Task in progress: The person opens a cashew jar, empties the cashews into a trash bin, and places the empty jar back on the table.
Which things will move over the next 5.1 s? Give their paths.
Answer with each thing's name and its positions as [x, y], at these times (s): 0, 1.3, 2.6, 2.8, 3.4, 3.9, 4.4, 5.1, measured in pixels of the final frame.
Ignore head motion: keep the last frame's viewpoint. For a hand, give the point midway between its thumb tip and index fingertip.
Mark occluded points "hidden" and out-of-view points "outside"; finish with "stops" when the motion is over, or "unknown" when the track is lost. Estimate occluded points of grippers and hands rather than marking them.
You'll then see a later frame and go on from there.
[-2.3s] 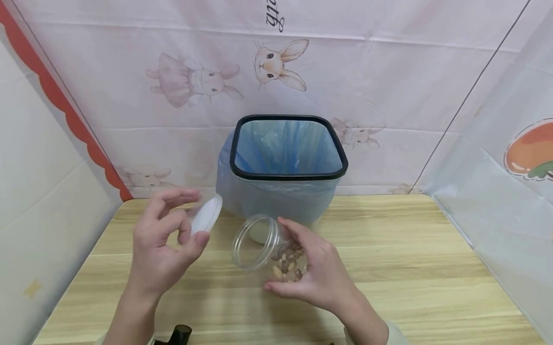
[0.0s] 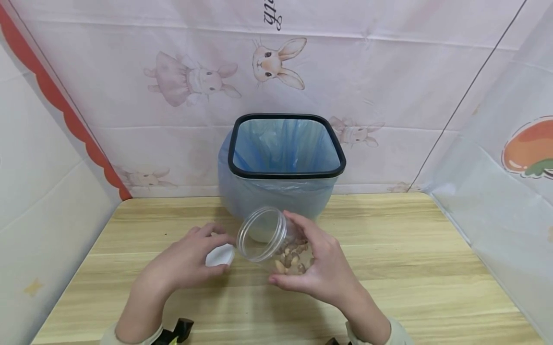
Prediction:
white round jar lid: [219, 255] [219, 260] [216, 264] [216, 265] [215, 268] stops
left hand: [230, 257] [227, 263] [221, 270] [222, 271] [223, 272] [227, 261] [220, 228] [215, 205]

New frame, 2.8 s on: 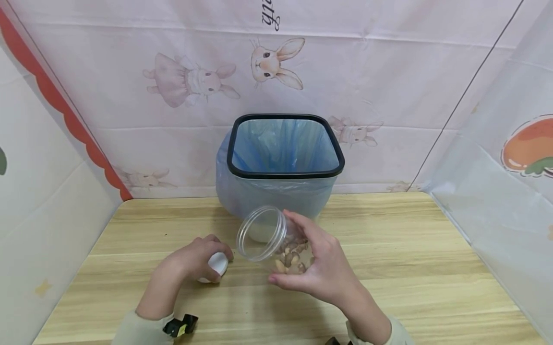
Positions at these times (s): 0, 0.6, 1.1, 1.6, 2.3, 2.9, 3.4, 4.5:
clear plastic jar: [276, 242] [277, 242] [277, 242] [279, 240] [284, 237] [285, 236] [288, 231] [337, 162]
pile of cashews: [292, 259] [292, 258] [293, 258] [294, 257] [299, 254] [300, 254] [305, 249] [349, 179]
left hand: [221, 271] [222, 272] [227, 261] [219, 229] [213, 205] [249, 173] [256, 175] [256, 176]
right hand: [273, 245] [273, 245] [274, 244] [274, 243] [279, 239] [280, 239] [284, 233] [331, 168]

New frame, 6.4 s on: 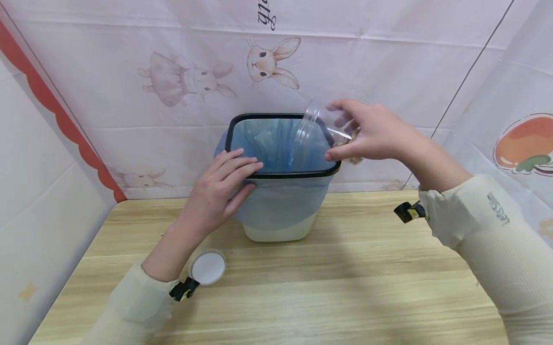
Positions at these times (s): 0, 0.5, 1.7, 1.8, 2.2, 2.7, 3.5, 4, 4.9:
clear plastic jar: [327, 137] [324, 137] [319, 134] [317, 134] [315, 135] [312, 136] [308, 139] stops
pile of cashews: [345, 142] [343, 149] [325, 148] [318, 148] [318, 149] [316, 149] [295, 157] hidden hidden
right hand: [322, 131] [318, 133] [310, 136] [309, 137] [307, 138] [302, 135] [301, 140] stops

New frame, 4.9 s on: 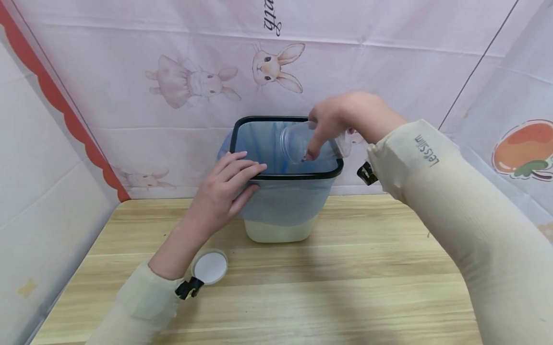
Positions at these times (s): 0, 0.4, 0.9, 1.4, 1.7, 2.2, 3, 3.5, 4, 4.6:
clear plastic jar: [312, 142] [313, 140] [318, 134] [320, 130] [328, 116] [355, 125] [381, 159] [385, 175] [381, 191] [378, 211]
right hand: [304, 142] [305, 138] [309, 134] [312, 128] [323, 119] [347, 123] [373, 154] [377, 171] [373, 186] [370, 203]

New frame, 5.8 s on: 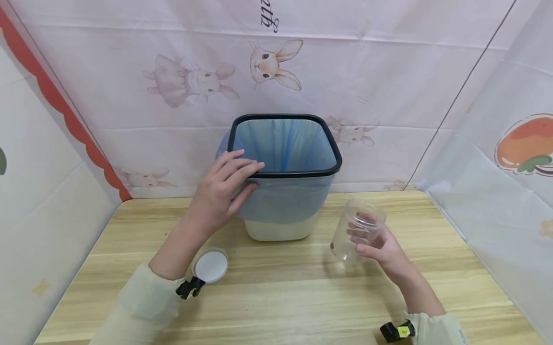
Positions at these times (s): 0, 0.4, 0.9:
clear plastic jar: [357, 233] [350, 240] [345, 246]
right hand: [352, 230] [348, 236] [341, 243]

